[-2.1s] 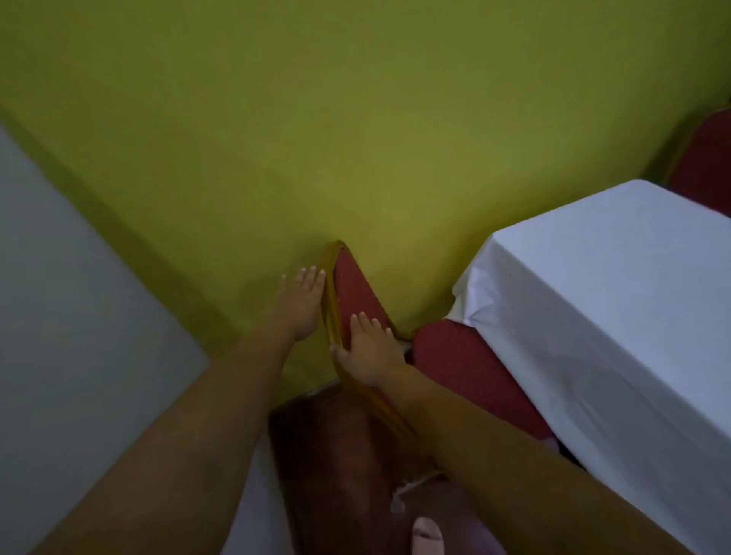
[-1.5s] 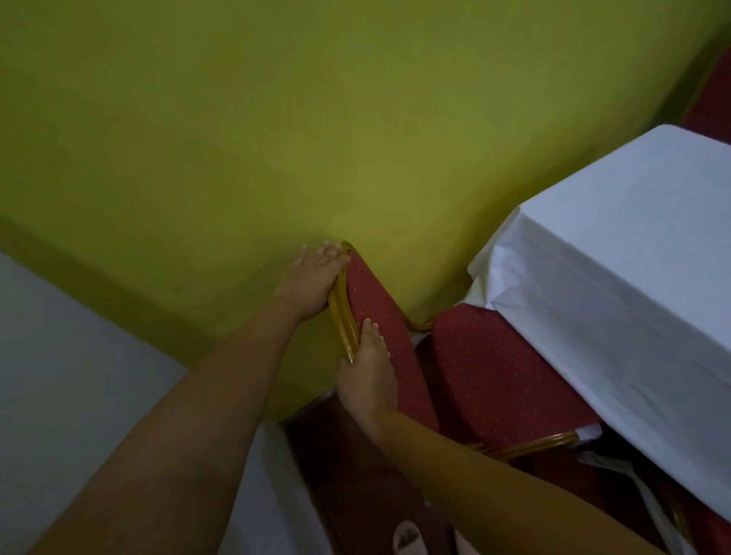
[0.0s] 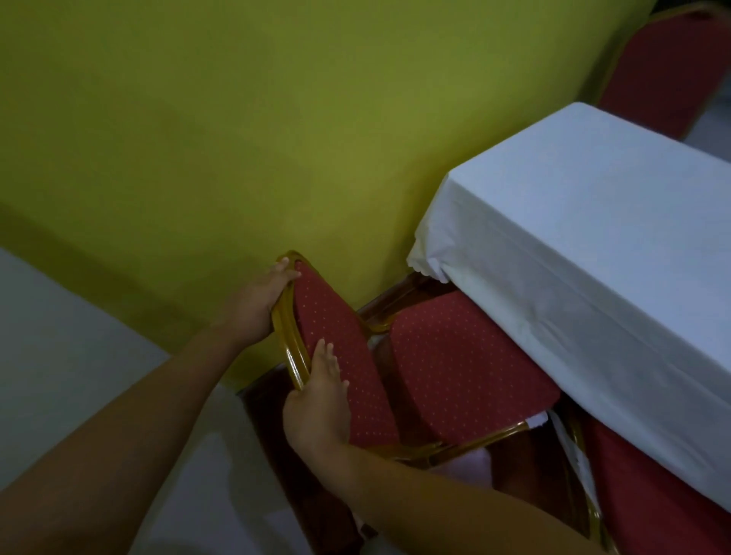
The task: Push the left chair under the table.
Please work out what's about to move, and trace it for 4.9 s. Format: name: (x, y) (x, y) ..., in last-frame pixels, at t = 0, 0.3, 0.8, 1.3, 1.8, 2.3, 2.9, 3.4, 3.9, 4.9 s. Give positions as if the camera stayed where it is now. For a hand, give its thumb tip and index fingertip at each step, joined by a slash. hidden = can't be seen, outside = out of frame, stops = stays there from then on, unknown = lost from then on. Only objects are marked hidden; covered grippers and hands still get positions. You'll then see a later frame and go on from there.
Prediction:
red chair with gold frame: (388, 372) (394, 349) (408, 343) (420, 348) (429, 345) (431, 347) (414, 370) (429, 358) (428, 344) (436, 324)
left hand: (289, 309)/(298, 272) (297, 280)/(307, 250) (309, 265)/(320, 235) (325, 288)/(333, 256) (339, 305)/(350, 282) (343, 289)/(348, 271) (326, 336)/(327, 315) (357, 328)/(360, 307) (358, 295)/(360, 279) (368, 278)/(375, 263)
right hand: (302, 391)/(323, 336) (305, 362)/(324, 309) (320, 346)/(335, 294) (353, 373)/(359, 311) (395, 389)/(386, 324) (385, 375)/(384, 315) (377, 428)/(370, 358) (418, 419)/(403, 354) (408, 385)/(399, 322) (429, 358)/(415, 303)

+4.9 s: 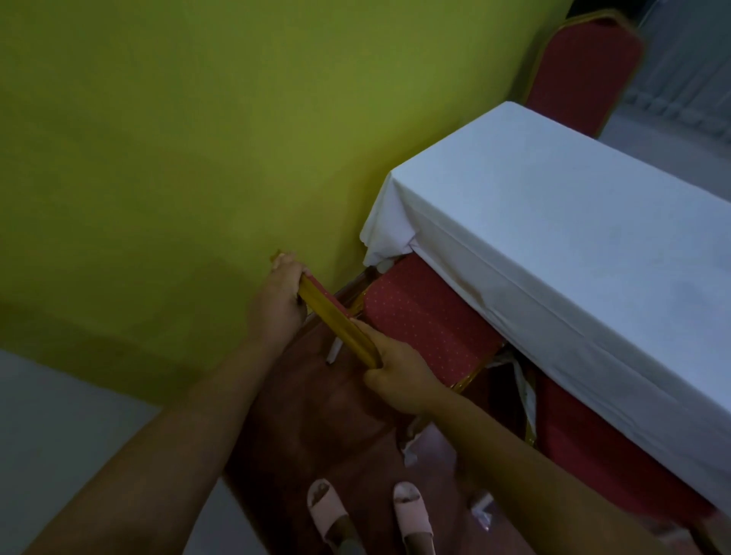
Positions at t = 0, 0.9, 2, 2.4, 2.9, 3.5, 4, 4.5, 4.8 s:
red chair with gold frame: (383, 326) (430, 386) (379, 308) stops
red chair with gold frame: (605, 469) (605, 469) (678, 551) (651, 547) (581, 489) (544, 467) (531, 448) (526, 436) (521, 439)
left hand: (301, 291)/(307, 275) (349, 355)/(363, 318) outside outside outside/(675, 554) outside (638, 532)/(602, 502) outside/(628, 513) outside
right hand: (366, 371)/(350, 315) (460, 413)/(466, 364) outside outside outside outside outside outside outside

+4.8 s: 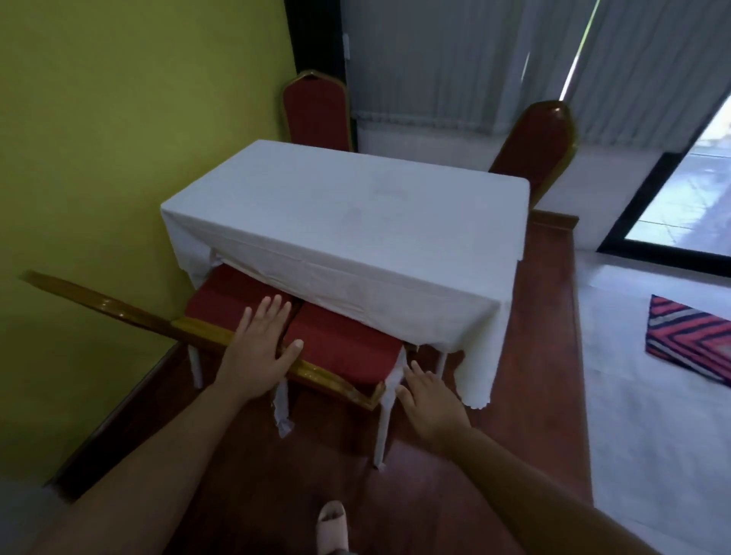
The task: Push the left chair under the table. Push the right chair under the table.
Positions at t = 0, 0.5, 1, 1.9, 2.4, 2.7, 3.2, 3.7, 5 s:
left hand: (298, 339)/(284, 301) (498, 343)/(484, 325) (562, 279)/(549, 266) (625, 183)/(611, 177) (612, 133)/(599, 130) (594, 123)/(580, 122) (557, 102)/(543, 103) (505, 101)/(492, 103) (375, 95)/(364, 100)
right hand: (400, 384)/(406, 362) (554, 363)/(553, 347) (610, 285)/(609, 283) (663, 194)/(659, 189) (638, 137)/(633, 137) (626, 124)/(620, 126) (591, 102)/(585, 105) (526, 92)/(520, 95) (372, 80)/(363, 82)

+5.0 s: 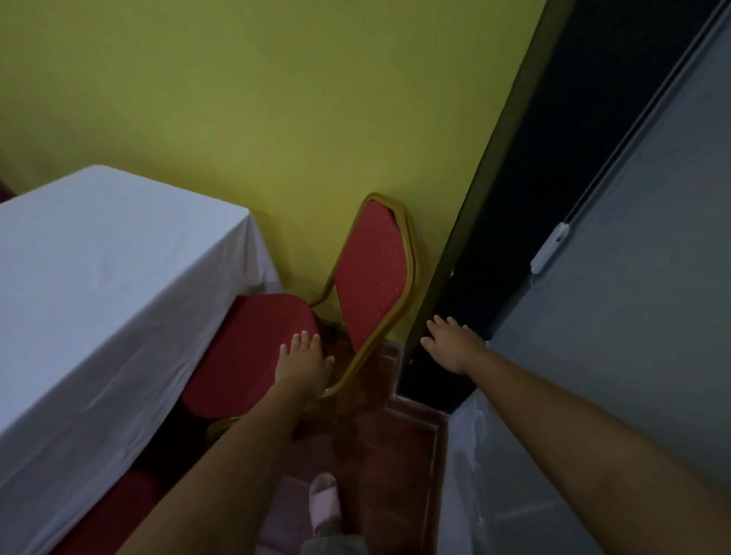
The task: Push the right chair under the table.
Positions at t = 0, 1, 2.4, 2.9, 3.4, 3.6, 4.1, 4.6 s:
red chair with gold frame: (308, 326) (325, 316) (306, 337) (290, 341) (276, 348) (275, 348) (263, 348) (245, 339)
left hand: (331, 352)/(315, 329) (426, 274)/(391, 238) (387, 327)/(355, 297) (371, 316)/(348, 301) (343, 342)/(312, 342) (333, 354)/(301, 350) (301, 354)/(270, 359) (276, 337)/(243, 340)
right hand: (423, 336)/(429, 318) (403, 212)/(388, 196) (379, 229)/(365, 237) (366, 247)/(356, 262) (352, 263)/(344, 283) (343, 265)/(348, 288) (319, 273)/(325, 295) (297, 258)/(287, 278)

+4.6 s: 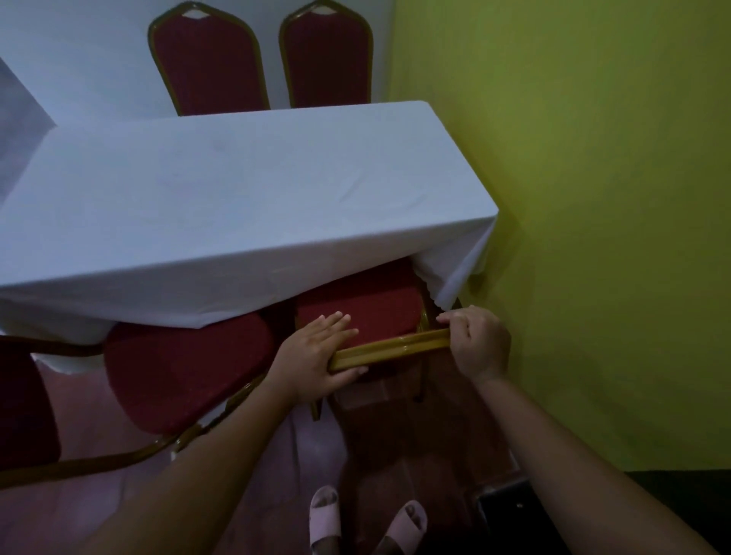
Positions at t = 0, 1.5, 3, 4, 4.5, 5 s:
red chair with gold frame: (137, 389) (137, 389) (54, 402) outside outside outside
left hand: (365, 364)/(352, 333) (415, 343)/(386, 313) outside outside outside outside
right hand: (462, 310)/(439, 316) (474, 291)/(457, 313) outside outside outside outside

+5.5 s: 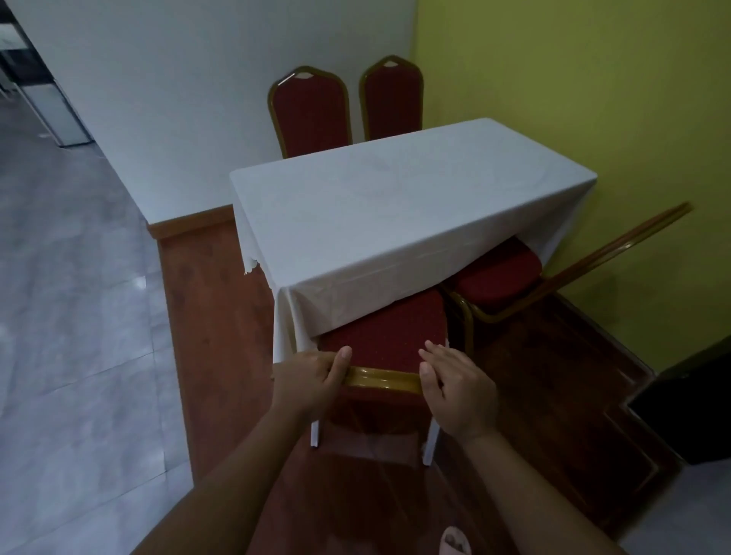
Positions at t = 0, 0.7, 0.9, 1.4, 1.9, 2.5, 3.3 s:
red chair with gold frame: (379, 364) (425, 342) (439, 337) (480, 295) (499, 285) (508, 271) (511, 269)
left hand: (344, 344)/(337, 373) (396, 338)/(387, 362) (399, 343)/(389, 367) (462, 304)/(447, 319) (466, 292)/(454, 296) (483, 270)/(466, 293) (491, 268)/(475, 294)
right hand: (426, 359)/(420, 353) (498, 335)/(481, 322) (504, 335)/(482, 322) (546, 275)/(518, 273) (537, 270)/(512, 266) (546, 248)/(518, 250) (548, 248)/(536, 270)

